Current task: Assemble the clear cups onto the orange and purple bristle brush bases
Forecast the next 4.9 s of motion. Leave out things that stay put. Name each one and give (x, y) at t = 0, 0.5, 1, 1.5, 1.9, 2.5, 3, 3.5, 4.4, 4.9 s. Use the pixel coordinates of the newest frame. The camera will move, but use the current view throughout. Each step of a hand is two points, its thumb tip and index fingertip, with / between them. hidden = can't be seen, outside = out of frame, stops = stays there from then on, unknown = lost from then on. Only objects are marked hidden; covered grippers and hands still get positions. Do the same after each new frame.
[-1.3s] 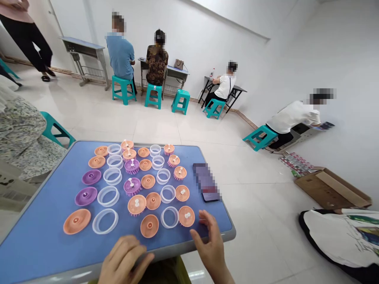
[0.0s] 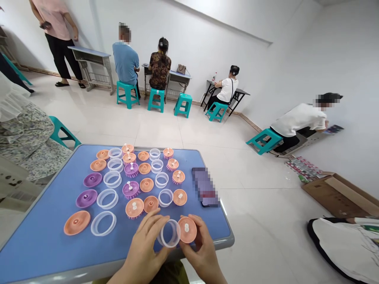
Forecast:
orange brush base with pink bristles: (187, 230) (180, 237) (176, 247) (175, 257) (171, 255) (172, 258) (182, 227) (182, 227) (175, 244) (174, 245)
clear plastic cup: (169, 234) (160, 237) (153, 243) (158, 260) (156, 259) (156, 263) (179, 221) (179, 220) (163, 247) (163, 248)
orange round lid: (149, 224) (149, 224) (149, 224) (149, 224) (149, 224) (149, 224) (149, 224) (150, 230) (153, 251) (153, 250)
left hand: (168, 238)/(170, 219) (162, 244)/(164, 225) (154, 246)/(151, 218) (158, 270)/(165, 248) (157, 267)/(163, 249) (158, 272)/(164, 252) (145, 239)/(140, 221) (150, 236)/(147, 228) (148, 263)/(153, 238) (148, 264)/(154, 236)
right hand: (181, 238)/(187, 217) (174, 252)/(178, 222) (173, 261)/(174, 233) (168, 263)/(163, 244) (170, 268)/(165, 244) (164, 274)/(161, 247) (191, 231)/(184, 218) (191, 229)/(185, 218) (172, 258)/(169, 231) (169, 260)/(167, 232)

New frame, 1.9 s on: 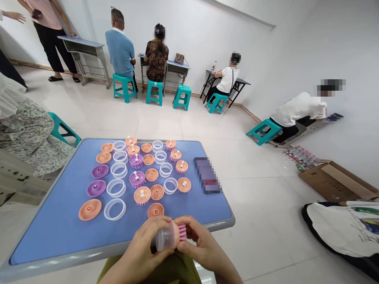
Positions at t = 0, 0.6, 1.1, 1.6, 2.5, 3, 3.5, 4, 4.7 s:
orange brush base with pink bristles: (179, 234) (180, 237) (188, 211) (188, 211) (181, 226) (180, 227) (180, 232) (182, 231) (180, 228)
clear plastic cup: (165, 238) (165, 242) (184, 206) (184, 205) (171, 229) (170, 230) stops
orange round lid: (156, 211) (156, 211) (156, 211) (158, 216) (159, 234) stops
left hand: (167, 245)/(171, 230) (168, 249)/(173, 232) (154, 223)/(148, 207) (158, 219)/(155, 212) (158, 241)/(162, 220) (158, 242)/(162, 219) (160, 243)/(163, 220) (158, 243)/(165, 226) (157, 241)/(162, 222)
right hand: (179, 243)/(173, 225) (174, 249)/(169, 227) (196, 213)/(189, 203) (196, 212)/(189, 203) (180, 236)/(176, 214) (178, 237)/(174, 215) (176, 245)/(171, 219) (176, 236)/(171, 218) (174, 242)/(171, 210)

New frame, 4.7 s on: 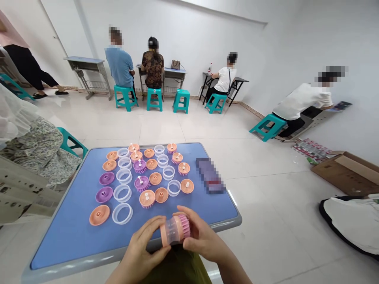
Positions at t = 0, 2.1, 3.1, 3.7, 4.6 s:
orange brush base with pink bristles: (184, 226) (196, 140) stops
clear plastic cup: (173, 230) (194, 143) stops
orange round lid: (165, 234) (193, 146) stops
orange brush base with pink bristles: (187, 186) (187, 186) (186, 187) (191, 194) (182, 209)
clear plastic cup: (174, 188) (174, 188) (174, 187) (173, 191) (167, 206)
left hand: (164, 242)/(167, 223) (168, 229)/(171, 221) (171, 190)/(174, 178) (176, 197)/(169, 180) (173, 213)/(171, 194)
right hand: (179, 240)/(175, 211) (197, 148)/(199, 140) (185, 195)/(183, 176) (183, 206)/(191, 184) (179, 220)/(177, 197)

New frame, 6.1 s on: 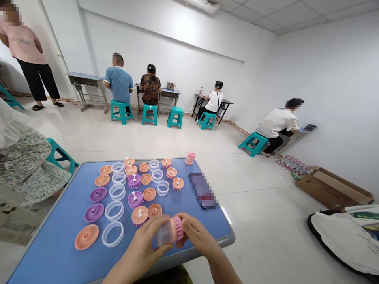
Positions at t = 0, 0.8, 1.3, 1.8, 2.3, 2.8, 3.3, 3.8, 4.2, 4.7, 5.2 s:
orange brush base with pink bristles: (177, 228) (179, 232) (186, 225) (195, 218) (192, 219) (191, 224) (188, 225) stops
clear plastic cup: (165, 233) (166, 235) (173, 226) (183, 216) (179, 220) (180, 226) (177, 227) stops
orange round lid: (155, 211) (155, 211) (155, 211) (159, 211) (166, 213) (170, 228) (165, 231) stops
left hand: (167, 240)/(172, 220) (167, 244)/(174, 224) (167, 236)/(169, 208) (156, 214)/(157, 206) (158, 219)/(166, 208) (166, 235)/(175, 213) (164, 238)/(171, 218) stops
right hand: (181, 220)/(169, 221) (179, 238)/(172, 217) (182, 229)/(180, 216) (192, 219)/(190, 209) (189, 223)/(187, 210) (188, 228)/(185, 213) (185, 233)/(183, 214) (183, 234)/(181, 215) stops

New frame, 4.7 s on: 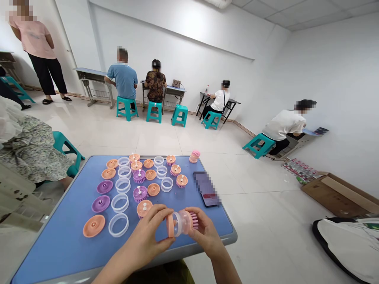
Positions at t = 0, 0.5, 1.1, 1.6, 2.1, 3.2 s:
clear plastic cup: (181, 223) (181, 223) (180, 224) (179, 225) (180, 225) (173, 225)
right hand: (187, 229)/(185, 211) (187, 230)/(185, 212) (188, 232)/(185, 213) (187, 233)/(185, 212) (187, 234)/(184, 213) (181, 242)/(182, 216)

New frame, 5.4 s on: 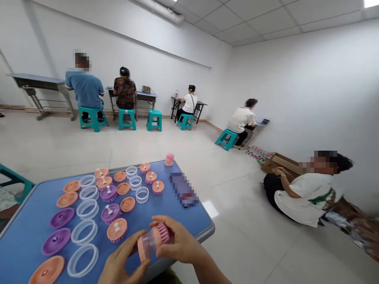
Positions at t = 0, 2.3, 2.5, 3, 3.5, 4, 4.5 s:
orange brush base with pink bristles: (160, 235) (169, 158) stops
clear plastic cup: (149, 243) (168, 161) stops
orange round lid: (142, 249) hidden (169, 164) stops
left hand: (146, 256)/(148, 233) (137, 249)/(140, 241) (138, 247)/(141, 244) (166, 215)/(170, 217) (161, 207)/(164, 208) (155, 203)/(158, 201) (143, 197)/(144, 189)
right hand: (152, 256)/(151, 221) (160, 170)/(159, 167) (162, 187)/(162, 178) (156, 195)/(159, 178) (156, 196)/(157, 182) (156, 198)/(156, 187) (155, 201)/(155, 187)

